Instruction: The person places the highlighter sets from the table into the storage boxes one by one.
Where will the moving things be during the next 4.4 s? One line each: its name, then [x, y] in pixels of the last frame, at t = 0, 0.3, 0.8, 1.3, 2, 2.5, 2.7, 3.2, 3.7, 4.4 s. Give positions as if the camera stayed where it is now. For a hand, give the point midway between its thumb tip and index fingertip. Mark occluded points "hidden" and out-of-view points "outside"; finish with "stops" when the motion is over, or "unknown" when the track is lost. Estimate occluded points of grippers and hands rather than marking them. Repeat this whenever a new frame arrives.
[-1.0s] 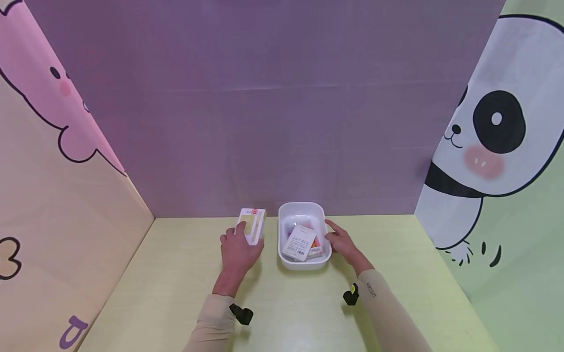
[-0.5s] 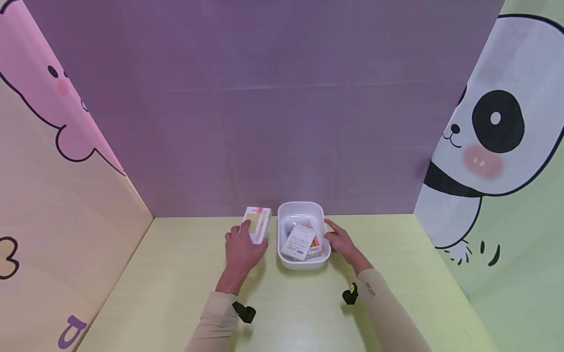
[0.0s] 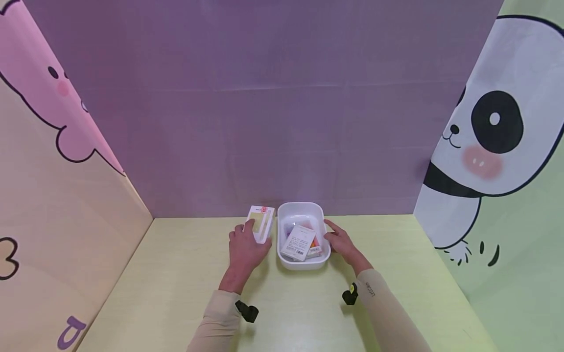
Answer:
white, yellow and pink highlighter box: [260, 223] [263, 223] [267, 223] [272, 222] [278, 222] [282, 223] [285, 223] [290, 224] [297, 226] [303, 235]
left hand: [254, 228] [257, 229] [261, 228] [265, 228] [271, 228] [275, 228] [277, 228] [282, 230] [289, 232] [293, 229]

